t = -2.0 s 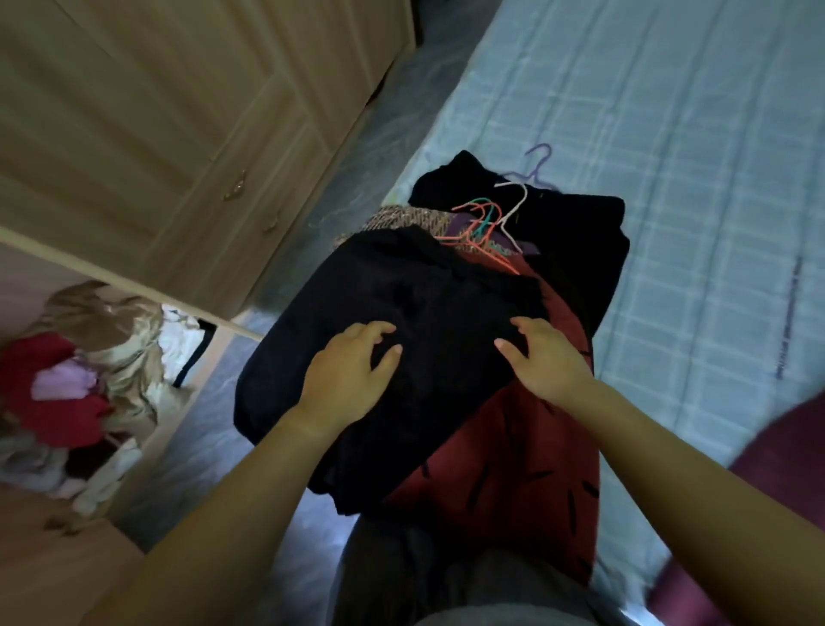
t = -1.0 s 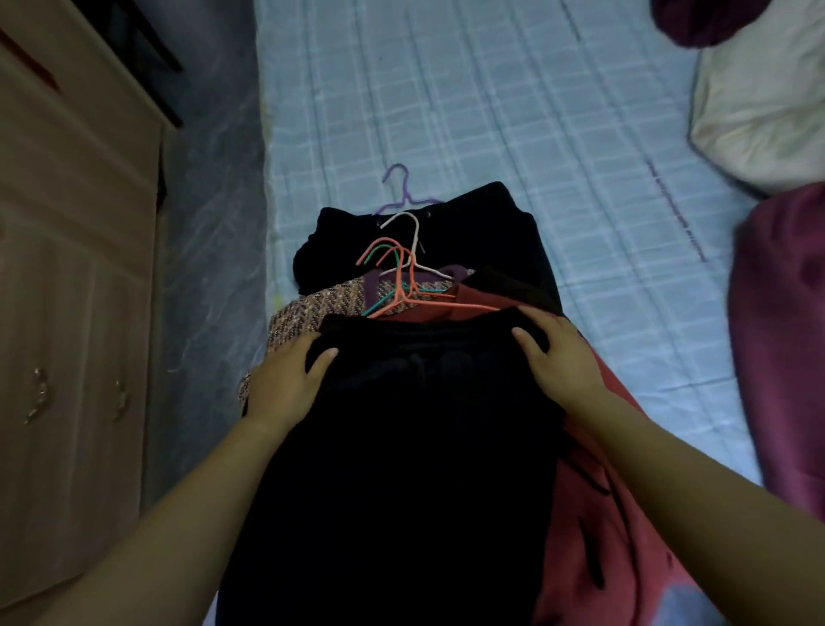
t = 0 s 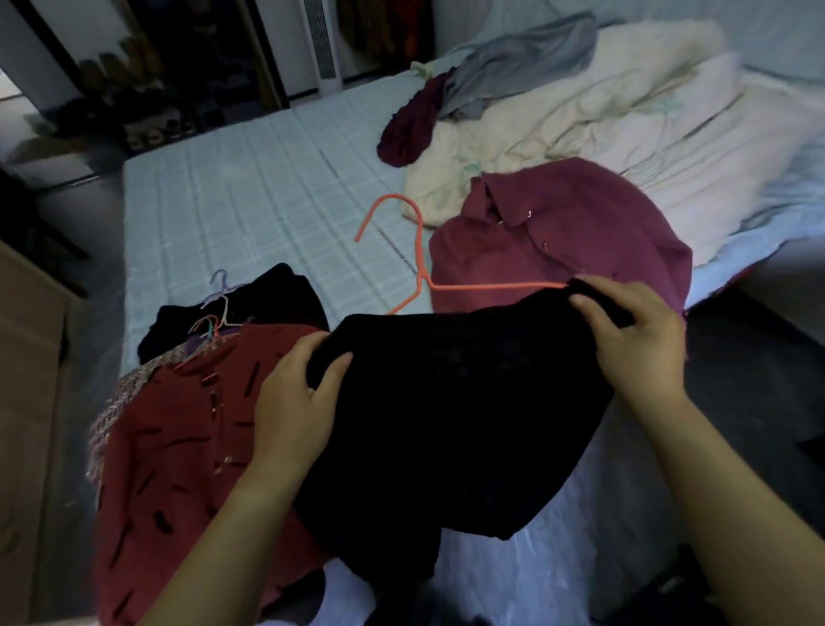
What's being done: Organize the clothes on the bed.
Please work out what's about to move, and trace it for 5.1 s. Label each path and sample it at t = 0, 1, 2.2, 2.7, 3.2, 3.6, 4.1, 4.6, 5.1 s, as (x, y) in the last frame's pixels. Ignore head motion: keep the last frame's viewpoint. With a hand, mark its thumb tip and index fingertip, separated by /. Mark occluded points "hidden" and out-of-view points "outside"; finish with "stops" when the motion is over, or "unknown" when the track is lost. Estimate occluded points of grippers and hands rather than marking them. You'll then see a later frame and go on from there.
black trousers on orange hanger: (445, 413) (422, 292) (405, 276) (405, 276) (405, 276) (405, 276) (405, 276) (405, 276) (443, 350)
magenta coat on teal hanger: (561, 239) (561, 239) (554, 229) (643, 181) (729, 110) (679, 132) (593, 319) stops
left hand: (349, 354)/(337, 338) (354, 221)/(337, 211) (497, 179)/(487, 189) (629, 86)/(615, 94) outside (639, 44)/(618, 48) (587, 126)/(563, 136) (457, 252)/(437, 248) (373, 298)/(359, 292)
right hand: (574, 298)/(578, 275) (465, 183)/(465, 173) (551, 157)/(547, 155) (719, 63)/(713, 66) outside (706, 24)/(702, 27) (610, 111)/(598, 115) (480, 238)/(470, 233) (448, 278)/(452, 265)

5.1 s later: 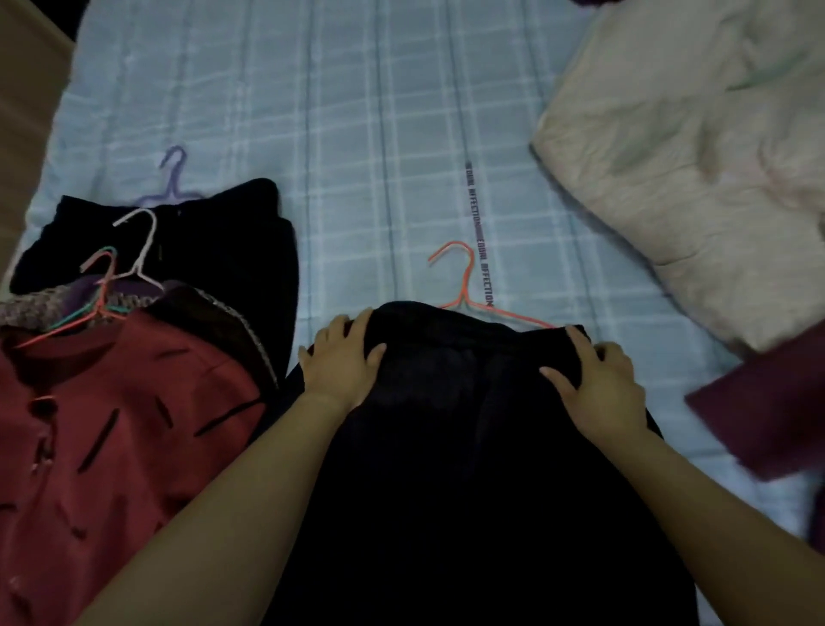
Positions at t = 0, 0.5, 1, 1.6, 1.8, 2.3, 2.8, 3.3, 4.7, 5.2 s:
black trousers on orange hanger: (470, 478) (536, 389) (506, 392) (535, 348) stops
red cardigan with black dashes on orange hanger: (103, 452) (103, 452) (103, 452) (103, 452) (103, 452) outside outside hidden hidden hidden
left hand: (379, 341)/(364, 310) (393, 198)/(383, 173) (462, 277)/(427, 244) (112, 462)/(125, 416) outside/(4, 411) outside outside unknown
right hand: (549, 364)/(572, 327) (809, 129)/(799, 85) (610, 240)/(606, 221) (224, 427)/(248, 352) (110, 418)/(149, 362) (124, 348)/(154, 311) outside outside unknown

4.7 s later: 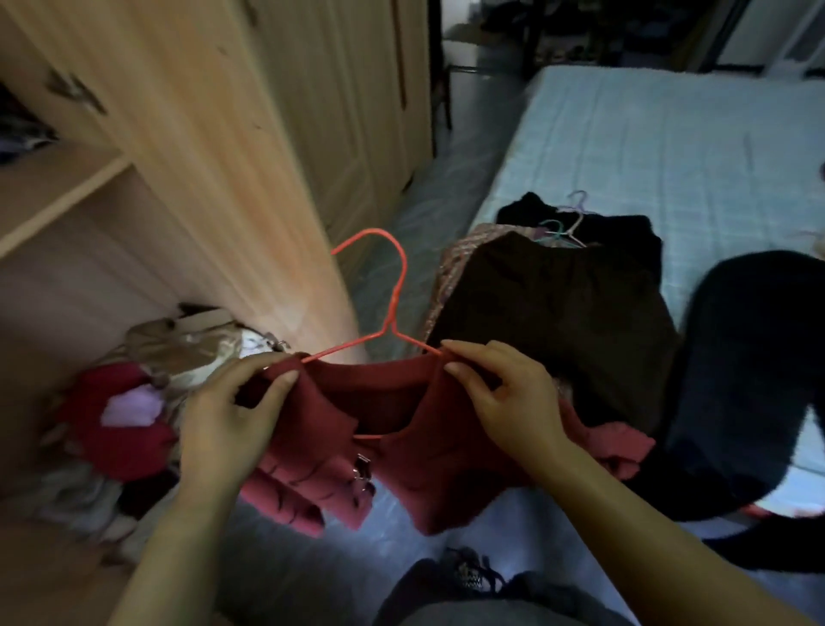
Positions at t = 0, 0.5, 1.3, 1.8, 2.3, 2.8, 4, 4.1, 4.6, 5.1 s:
red cardigan with black dashes on orange hanger: (400, 445) (482, 513) outside outside outside outside stops
left hand: (288, 375)/(289, 357) (430, 410)/(433, 397) outside unknown
right hand: (454, 361)/(445, 337) (611, 451)/(600, 420) unknown

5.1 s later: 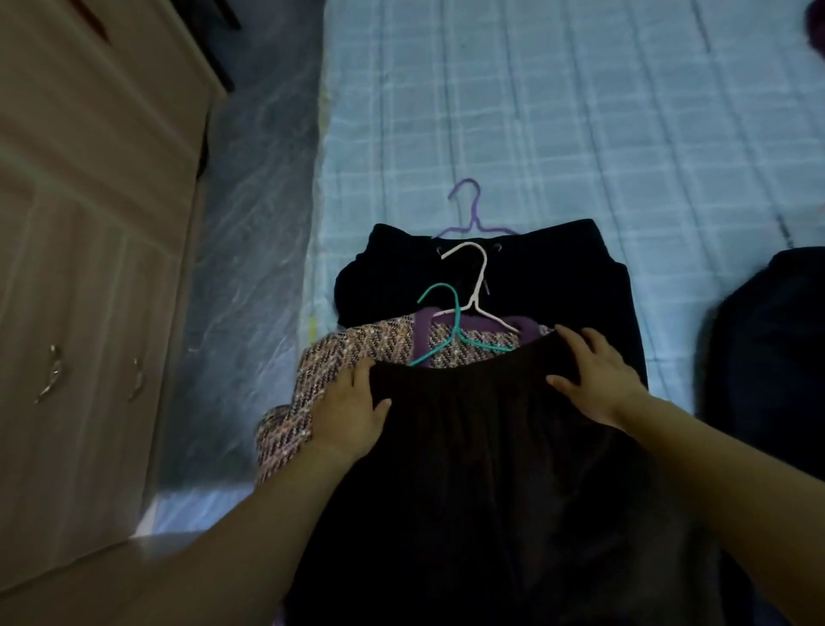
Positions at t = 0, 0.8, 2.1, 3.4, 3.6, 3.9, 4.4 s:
dark brown trousers on teal hanger: (496, 490) outside outside (807, 438) stops
left hand: (388, 396)/(367, 360) outside unknown
right hand: (548, 375)/(559, 325) outside unknown

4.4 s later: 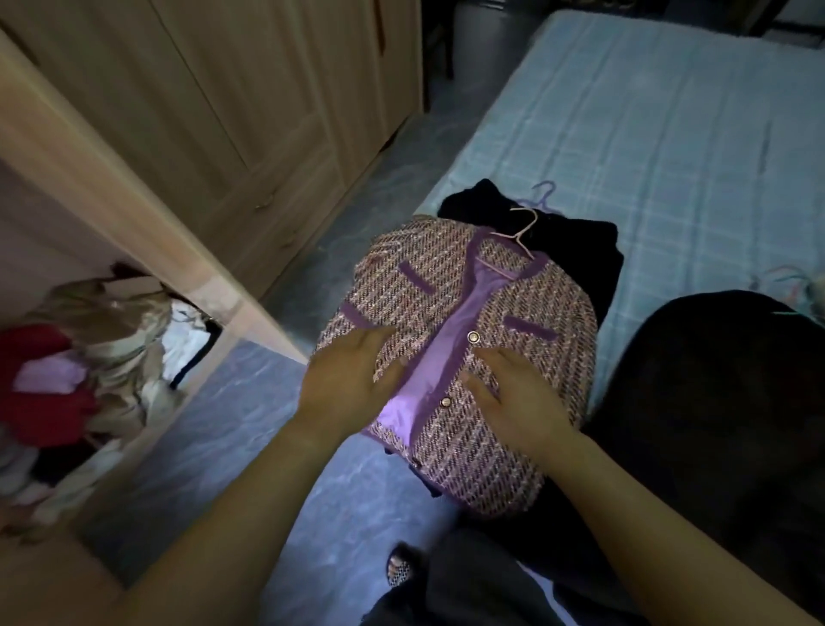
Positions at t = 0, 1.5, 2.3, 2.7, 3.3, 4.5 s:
purple-trimmed tweed jacket on pale hanger: (451, 348) (471, 324) (360, 373) (327, 508) outside hidden
left hand: (404, 358)/(390, 335) (470, 223)/(464, 220) (325, 290)/(324, 280) (325, 411)/(328, 399) outside unknown
right hand: (466, 373)/(477, 353) (555, 261)/(557, 252) (448, 393)/(470, 374) outside unknown

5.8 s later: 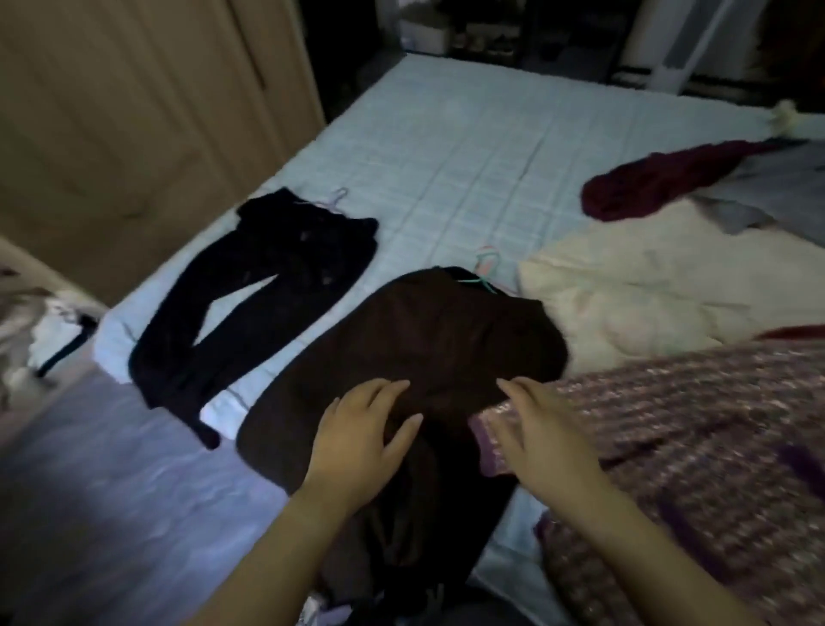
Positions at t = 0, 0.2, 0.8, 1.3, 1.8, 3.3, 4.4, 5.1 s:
black drawstring pants on purple hanger: (264, 278) (264, 278) (264, 278) (264, 278) (264, 278) (161, 311) (19, 581) (375, 361)
left hand: (417, 415)/(407, 384) (212, 404)/(222, 380) (34, 304)/(52, 293) (142, 201)/(160, 205) (260, 185)/(266, 186) (86, 229)/(103, 213) outside (366, 231)/(375, 206)
right hand: (491, 412)/(503, 397) (282, 393)/(315, 369) (107, 306)/(142, 292) (214, 222)/(240, 222) (312, 210)/(332, 211) (184, 280)/(207, 258) outside (477, 291)/(512, 275)

